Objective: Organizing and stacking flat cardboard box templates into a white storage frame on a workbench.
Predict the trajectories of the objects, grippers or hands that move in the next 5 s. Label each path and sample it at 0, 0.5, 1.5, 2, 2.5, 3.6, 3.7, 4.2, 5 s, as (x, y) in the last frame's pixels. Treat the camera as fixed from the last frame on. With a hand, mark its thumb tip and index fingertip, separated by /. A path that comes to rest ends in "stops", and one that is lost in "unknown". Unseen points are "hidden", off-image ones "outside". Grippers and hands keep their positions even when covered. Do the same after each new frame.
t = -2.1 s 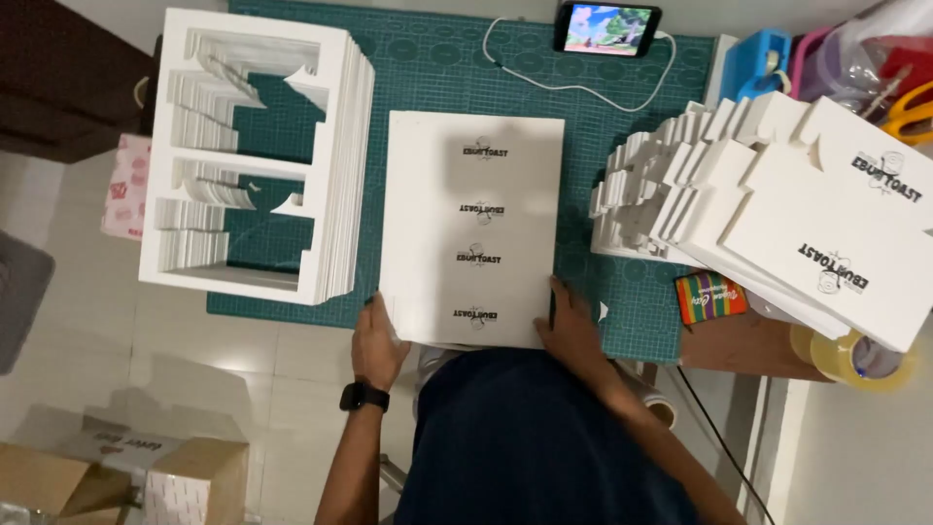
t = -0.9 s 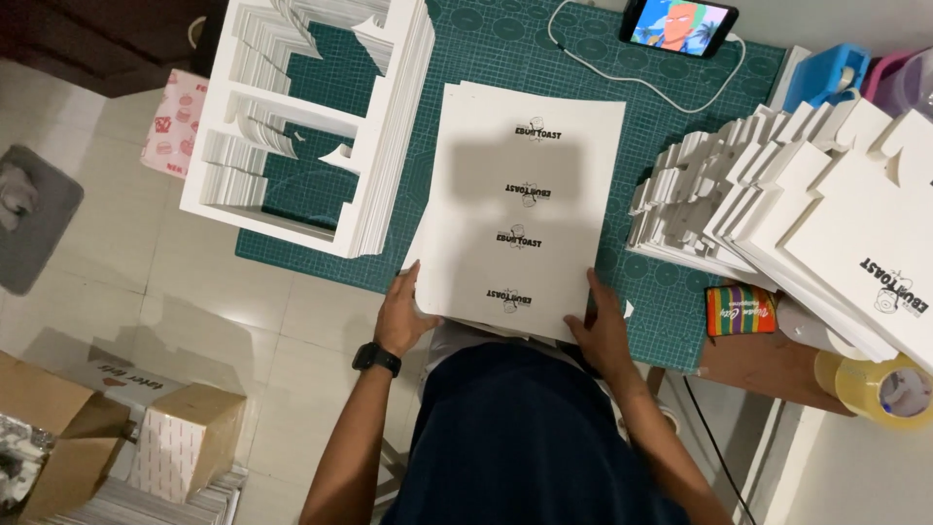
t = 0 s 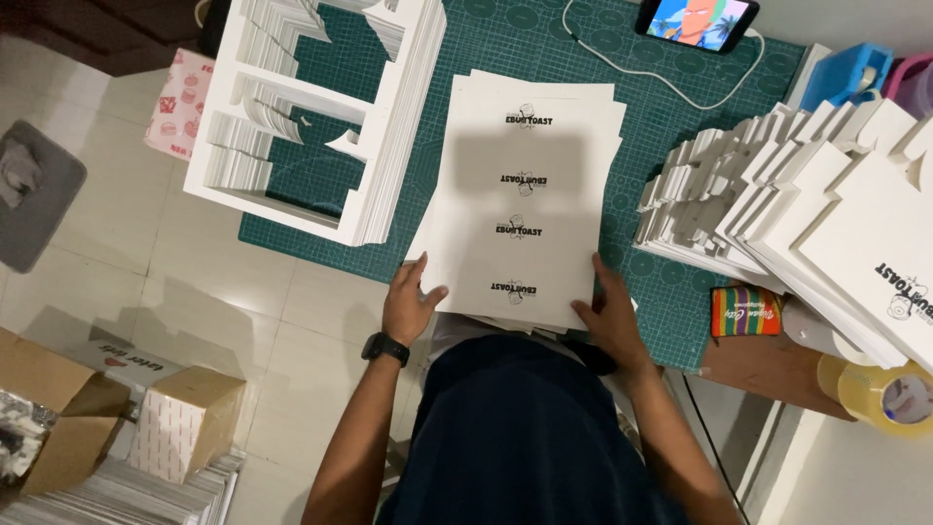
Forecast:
left hand: (445, 287)/(424, 254) (422, 264)/(426, 254) (445, 315)/(428, 252) (436, 305)/(427, 256) (438, 292)/(428, 273) (433, 283)/(421, 268) (440, 285)/(423, 269) (462, 258)/(425, 253) (444, 266)/(418, 259)
right hand: (573, 302)/(595, 255) (590, 298)/(611, 252) (548, 323)/(575, 273) (556, 335)/(563, 290) (561, 335)/(573, 298) (557, 319)/(583, 299) (554, 314)/(575, 297) (565, 297)/(577, 302) (545, 298)/(562, 299)

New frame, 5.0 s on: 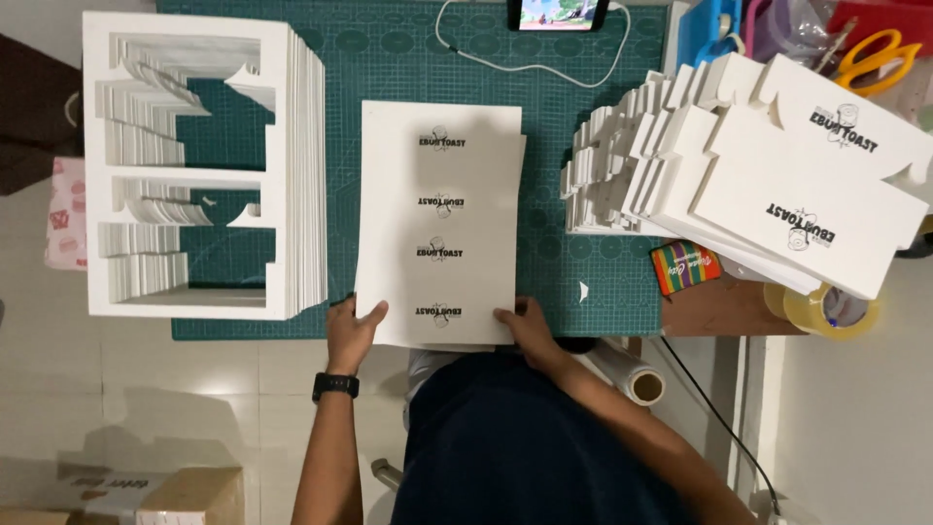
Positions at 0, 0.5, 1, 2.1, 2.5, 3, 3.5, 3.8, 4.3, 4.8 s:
bundle of white printed cardboard sheets: (439, 225) (444, 224) (445, 206) (436, 210) (438, 208) (443, 210) (440, 210) (440, 210) (439, 213) (421, 194)
left hand: (387, 307)/(363, 305) (395, 305)/(378, 303) (396, 292)/(375, 289) (379, 312)/(363, 289) (381, 310)/(369, 293) (378, 294)/(364, 284) (386, 294)/(369, 287) (382, 292)/(370, 285) (389, 274)/(381, 268) (378, 339)/(372, 303)
right hand: (494, 308)/(513, 303) (502, 301)/(519, 297) (512, 290)/(528, 279) (499, 302)/(517, 292) (498, 303)/(517, 292) (504, 304)/(518, 292) (499, 304)/(514, 294) (497, 304)/(513, 290) (498, 302)/(516, 289) (545, 266)/(546, 253)

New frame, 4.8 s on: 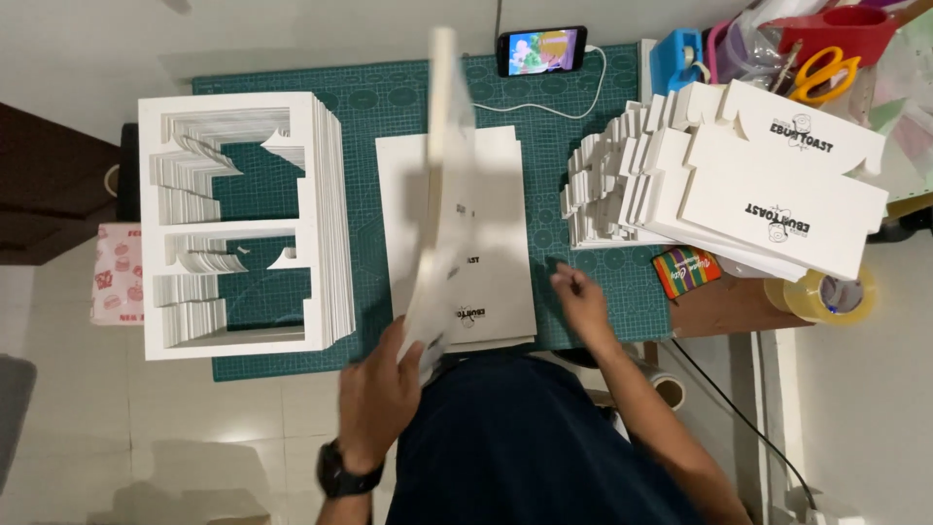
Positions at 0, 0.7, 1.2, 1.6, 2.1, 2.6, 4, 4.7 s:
bundle of white printed cardboard sheets: (445, 219) (443, 291) (429, 309) (492, 320) (495, 317) (490, 323) (477, 335) (460, 258)
left hand: (418, 349)/(409, 318) (379, 408)/(366, 379) (331, 397)/(311, 398) (365, 342)/(354, 323) (461, 345)/(416, 314) (514, 327)/(508, 329) (396, 332)/(394, 337) (422, 287)/(408, 281)
right hand: (556, 277)/(556, 265) (523, 169)/(502, 189) (583, 213)/(561, 239) (667, 305)/(641, 320) (668, 298)/(630, 316) (670, 299)/(631, 321) (520, 298)/(526, 277) (506, 275)/(530, 263)

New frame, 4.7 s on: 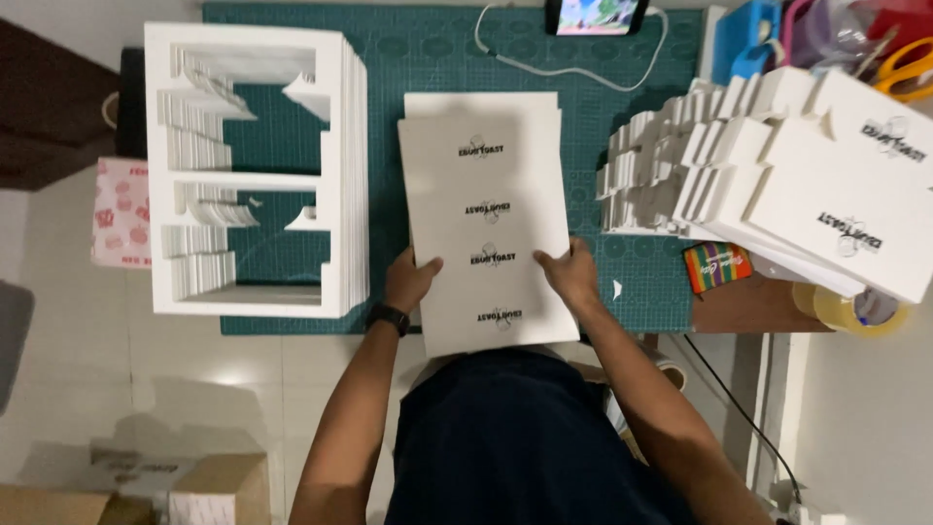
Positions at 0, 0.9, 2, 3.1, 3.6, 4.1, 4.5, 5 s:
left hand: (445, 260)/(429, 251) (438, 282)/(416, 285) (450, 315)/(415, 311) (443, 310)/(413, 301) (443, 289)/(414, 287) (446, 291)/(419, 288) (441, 303)/(420, 312) (449, 323)/(427, 325)
right hand: (535, 256)/(559, 245) (438, 299)/(457, 305) (453, 324)/(472, 322) (449, 317)/(467, 319) (450, 309)/(471, 315) (449, 304)/(470, 311) (452, 312)/(470, 313) (455, 312)/(471, 315)

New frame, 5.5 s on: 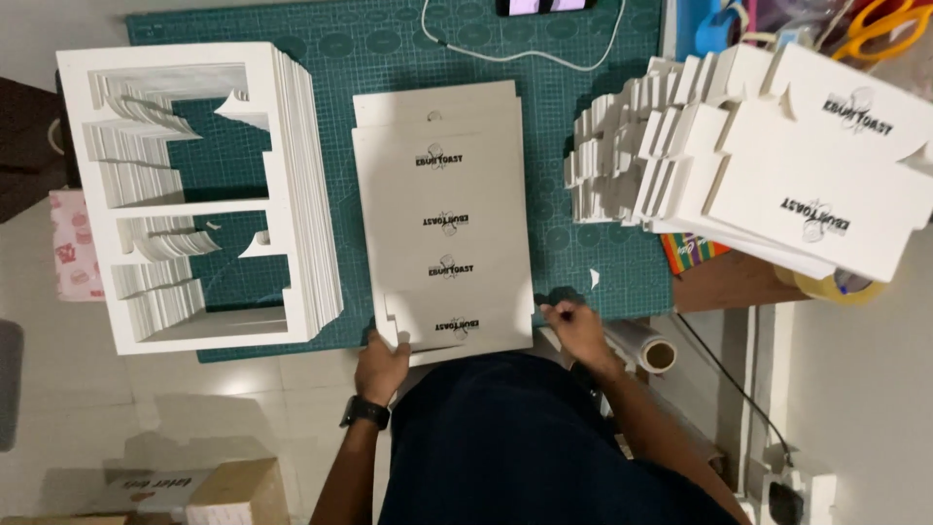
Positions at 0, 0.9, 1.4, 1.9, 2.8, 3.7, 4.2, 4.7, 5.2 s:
left hand: (407, 343)/(382, 339) (493, 349)/(510, 270) (496, 341)/(509, 266) (503, 265)/(433, 220) (502, 264)/(427, 223) (502, 266)/(420, 222) (497, 262)/(418, 223) stops
right hand: (541, 309)/(547, 321) (532, 329)/(510, 367) (531, 334)/(526, 344) (509, 269)/(517, 265) (512, 268)/(519, 264) (511, 273)/(520, 271) (502, 287)/(518, 274) (501, 286)/(521, 275) (498, 287)/(523, 300)

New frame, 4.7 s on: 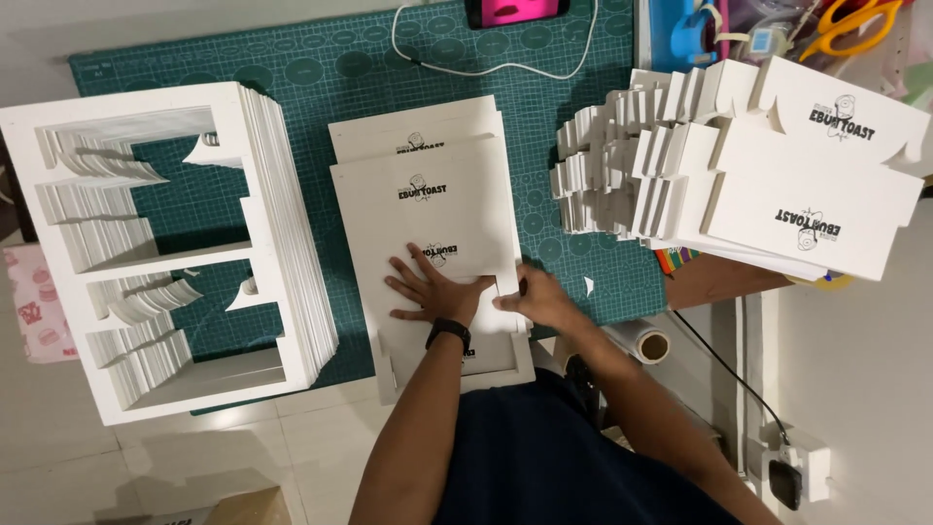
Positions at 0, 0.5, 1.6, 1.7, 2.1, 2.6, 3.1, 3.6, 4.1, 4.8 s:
left hand: (492, 280)/(407, 247) (490, 273)/(406, 247) (483, 277)/(406, 245) (481, 273)/(405, 245) (477, 279)/(411, 244) (474, 286)/(427, 246) (497, 314)/(469, 266) (495, 315)/(473, 264) (498, 312)/(472, 263) (472, 328)/(467, 294)
right hand: (495, 304)/(514, 290) (492, 305)/(518, 314) (492, 311)/(522, 318) (491, 306)/(515, 313) (489, 319)/(506, 323) (491, 304)/(510, 306) (495, 305)/(505, 313) (504, 283)/(506, 299) (510, 273)/(506, 291) (495, 297)/(489, 294)

